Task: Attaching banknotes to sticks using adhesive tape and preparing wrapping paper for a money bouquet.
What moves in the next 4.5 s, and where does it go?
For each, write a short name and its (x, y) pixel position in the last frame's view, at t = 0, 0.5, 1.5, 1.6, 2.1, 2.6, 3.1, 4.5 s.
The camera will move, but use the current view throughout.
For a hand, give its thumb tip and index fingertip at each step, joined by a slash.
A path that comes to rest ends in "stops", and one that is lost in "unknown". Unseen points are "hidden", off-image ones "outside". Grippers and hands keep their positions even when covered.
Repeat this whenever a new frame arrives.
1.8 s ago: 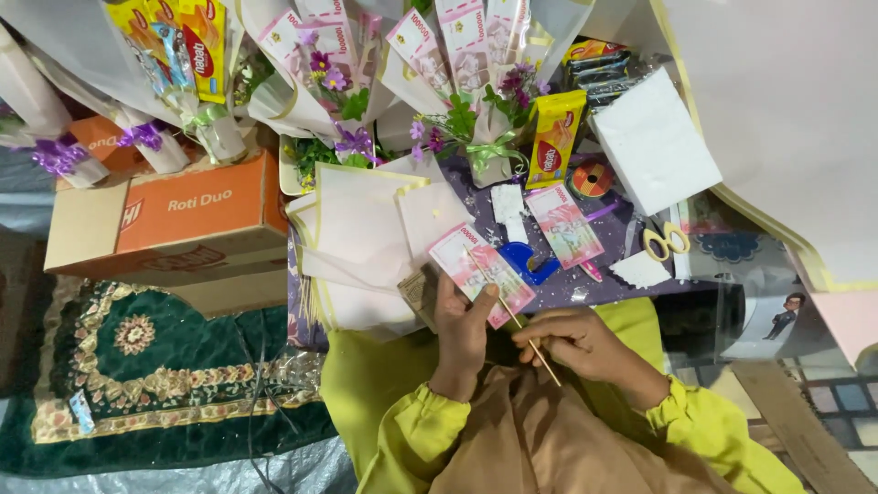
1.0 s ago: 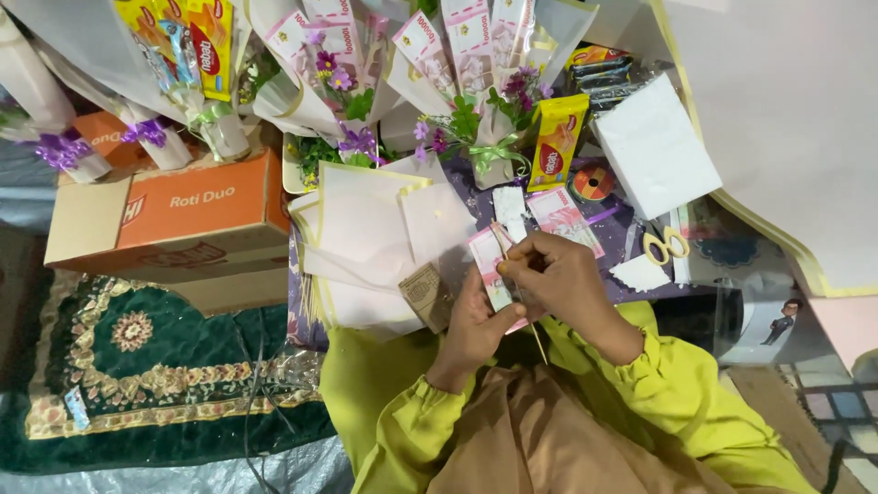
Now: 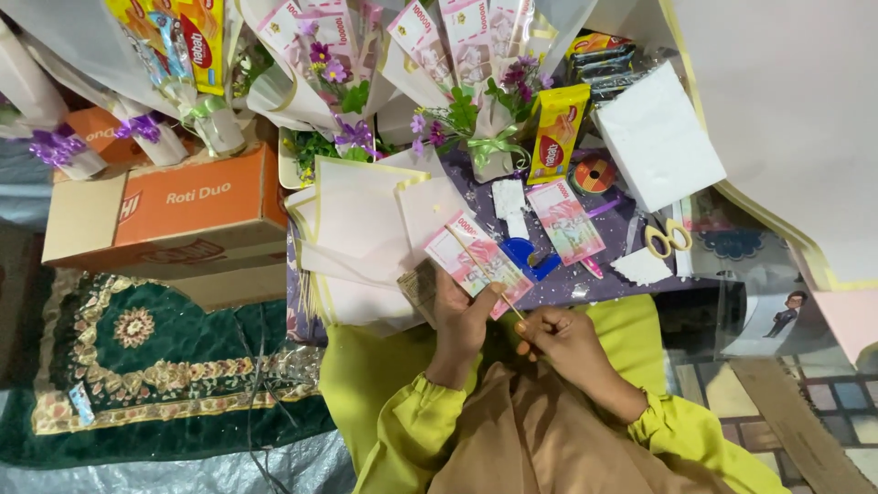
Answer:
pink banknote in clear sleeve: (479, 265) (472, 268) (469, 259) (468, 260) (479, 266) (488, 269) (470, 270) (521, 351)
thin wooden stick: (491, 280) (489, 293) (545, 264) (533, 285) (505, 297) (499, 296) (488, 302) hidden
blue tape dispenser: (530, 259) (530, 259) (530, 259) (530, 259) (530, 259) (530, 259) (525, 258) (518, 323)
left hand: (504, 290)/(466, 246) (493, 290)/(460, 249) (478, 269)/(476, 258) (472, 266)/(473, 254) (503, 280)/(495, 276) (512, 292)/(502, 283) (490, 286)/(482, 286) (516, 370)/(519, 349)
right hand: (521, 327)/(523, 334) (514, 338)/(518, 346) (546, 309)/(538, 297) (543, 313)/(535, 302) (525, 328)/(515, 323) (524, 336)/(516, 331) (522, 272)/(542, 242) (534, 343)/(538, 348)

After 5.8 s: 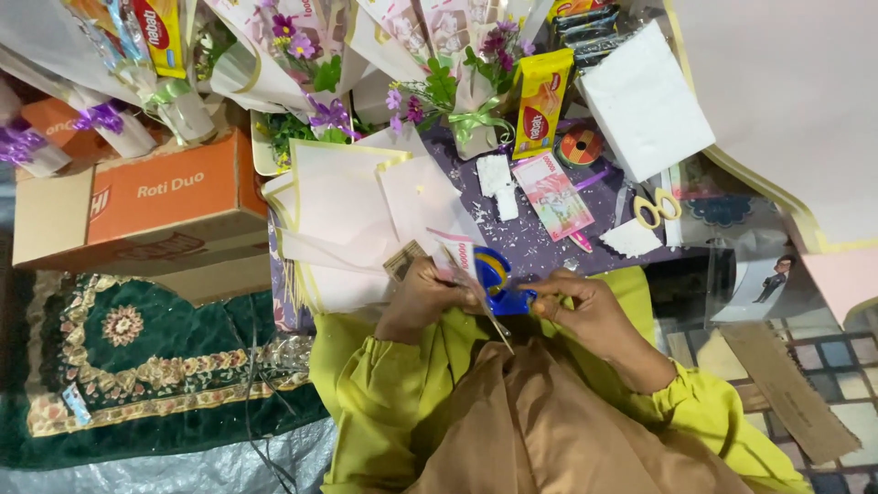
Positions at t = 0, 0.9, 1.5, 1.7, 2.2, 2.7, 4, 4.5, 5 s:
pink banknote in clear sleeve: (461, 263) (512, 278) (510, 266) (515, 269) (523, 284) (461, 284) (452, 264) (458, 234) (463, 248)
thin wooden stick: (480, 301) (512, 301) (514, 305) (514, 306) (516, 308) (487, 302) (490, 296) (471, 246) (480, 254)
blue tape dispenser: (502, 284) (494, 277) (488, 272) (490, 270) (540, 301) (494, 277) (504, 270) (500, 226) (497, 219)
left hand: (482, 307)/(479, 295) (520, 300)/(512, 312) (519, 288)/(515, 297) (522, 291)/(513, 294) (527, 301)/(508, 319) (485, 307)/(481, 268) (491, 293)/(489, 253) (478, 239)/(474, 243) (491, 252)/(462, 239)
right hand: (530, 310)/(523, 291) (531, 254)/(520, 202) (520, 247)/(531, 188) (518, 254)/(543, 181) (520, 260)/(540, 258) (548, 238)/(534, 255) (545, 294)/(551, 294) (545, 270)/(566, 205) (508, 267)/(541, 219)

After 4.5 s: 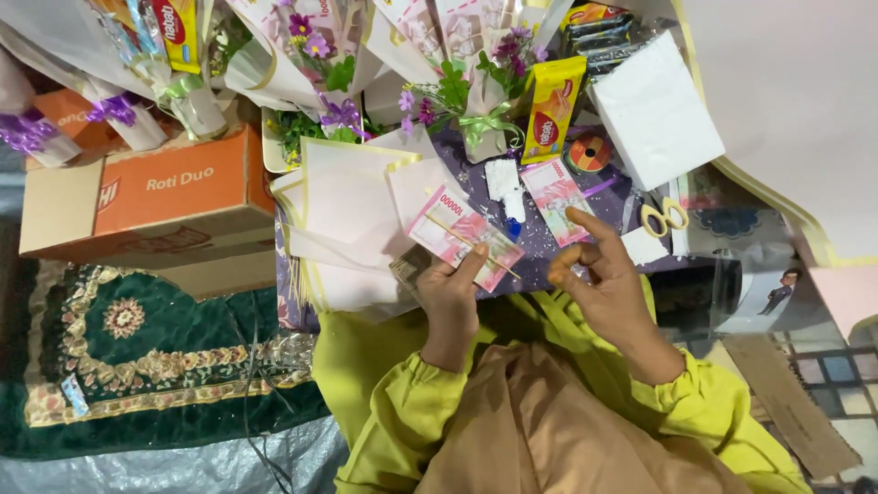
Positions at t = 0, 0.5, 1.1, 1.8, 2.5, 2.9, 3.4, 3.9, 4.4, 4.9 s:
pink banknote in clear sleeve: (465, 237) (470, 251) (489, 280) (461, 243) (513, 201) (475, 206) stops
thin wooden stick: (477, 250) (487, 258) (490, 258) (493, 258) (530, 237) (490, 248) stops
blue tape dispenser: (508, 231) (504, 223) (488, 248) (496, 228) (459, 264) (492, 288) (554, 258) (549, 246) stops
pink banknote in clear sleeve: (558, 200) (558, 200) (558, 200) (558, 200) (558, 200) (566, 202) (598, 177) (489, 229) (410, 256) (320, 311)
left hand: (485, 243)/(480, 246) (497, 256)/(468, 242) (517, 264)/(476, 251) (490, 254)/(482, 251) (466, 276)/(468, 269) (496, 298)/(467, 270) (556, 270)/(534, 235) (501, 237)/(502, 233) (480, 267)/(444, 242) (457, 286)/(440, 283)
right hand: (551, 275)/(573, 210) (514, 271)/(548, 224) (508, 271)/(544, 239) (526, 274)/(523, 275) (544, 264)/(535, 262) (576, 224)/(590, 199) (608, 202)/(609, 201) (575, 252)/(561, 229) (524, 280)/(525, 265) (489, 288)/(489, 270)

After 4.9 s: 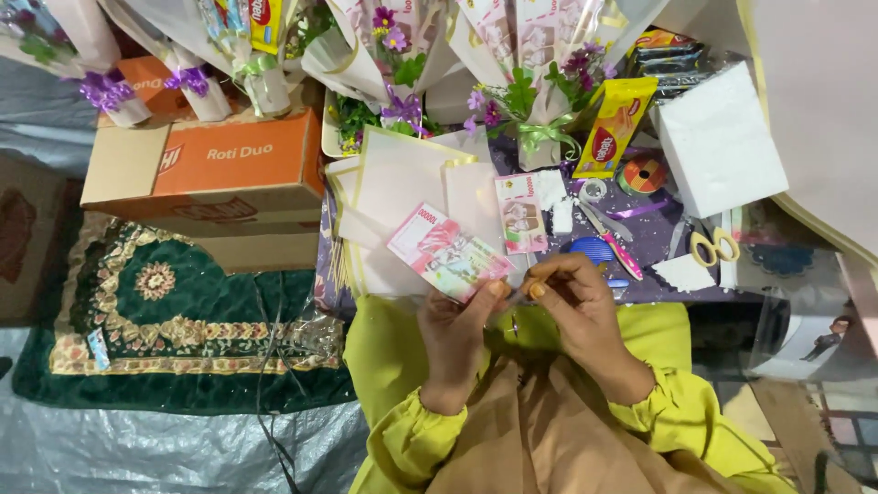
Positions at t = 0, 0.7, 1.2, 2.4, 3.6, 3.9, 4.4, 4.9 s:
pink banknote in clear sleeve: (450, 255) (473, 254) (468, 241) (515, 249) (497, 248) (497, 250) (506, 255) (505, 255)
left hand: (502, 282)/(485, 276) (481, 275)/(486, 279) (482, 262)/(489, 262) (523, 283)/(523, 275) (521, 306)/(520, 275) (523, 302)/(523, 276) (545, 341)/(523, 282) (541, 308)/(509, 316)
right hand: (534, 288)/(536, 270) (524, 298)/(520, 291) (543, 287)/(546, 302) (559, 323)/(548, 337) (557, 324)/(553, 303) (548, 309)/(547, 299) (551, 302)/(555, 296) (548, 298)/(551, 298)

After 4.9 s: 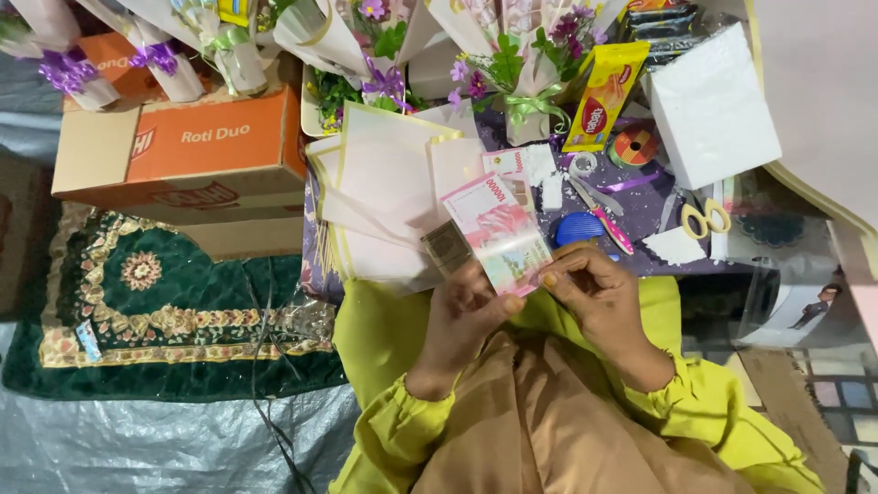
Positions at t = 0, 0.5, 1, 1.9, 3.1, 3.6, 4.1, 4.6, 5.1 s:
pink banknote in clear sleeve: (498, 236) (487, 246) (488, 250) (444, 271) (522, 328) (512, 305) (516, 257) (523, 246) (532, 247)
left hand: (536, 291)/(504, 300) (518, 282)/(476, 307) (513, 296)/(466, 325) (462, 311)/(456, 338) (512, 348)/(519, 340) (510, 334)/(514, 328) (529, 286)/(493, 330) (490, 263)/(488, 321) (488, 268)/(505, 280)
right hand: (543, 279)/(546, 279) (588, 282)/(587, 279) (549, 355)/(543, 263) (541, 326)/(546, 301) (540, 338)/(539, 331) (531, 327)/(533, 322) (550, 282)/(551, 277) (558, 274)/(559, 269) (562, 276)/(564, 271)

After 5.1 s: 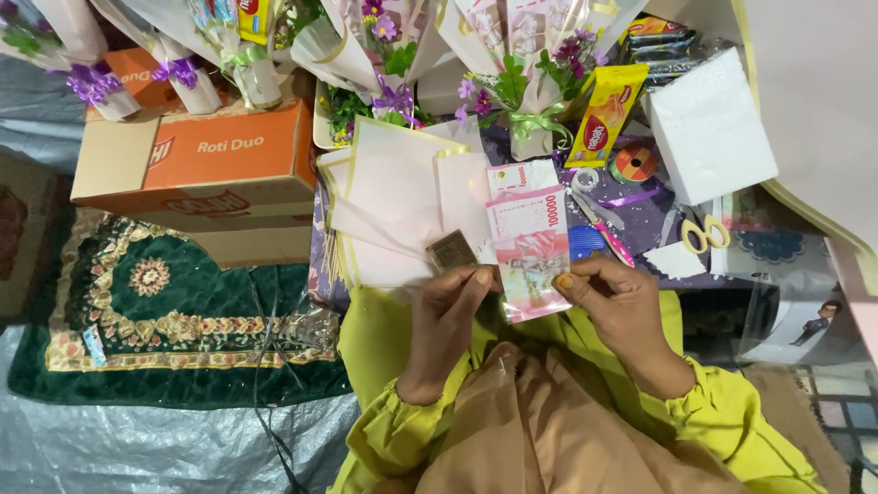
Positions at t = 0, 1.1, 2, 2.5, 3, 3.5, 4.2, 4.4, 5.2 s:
pink banknote in clear sleeve: (531, 254) (534, 256) (527, 276) (392, 254) (242, 308) (234, 317) (268, 281) (334, 257) (457, 237)
thin wooden stick: hidden hidden hidden hidden hidden (304, 253) (355, 259) (376, 280) (481, 264)
left hand: (488, 273)/(504, 284) (508, 282)/(511, 269) (535, 305)/(531, 299) (409, 275)/(409, 282) (273, 319)/(268, 308) (258, 325)/(247, 316) (289, 295)/(293, 294) (357, 272)/(352, 266) (483, 263)/(452, 233)
right hand: (561, 283)/(563, 278) (564, 278)/(567, 279) (546, 310)/(550, 303) (600, 265)/(600, 258) (459, 272)/(447, 268) (312, 264)/(315, 269) (392, 302)/(375, 282) (440, 318)/(418, 294) (533, 332)/(533, 307)

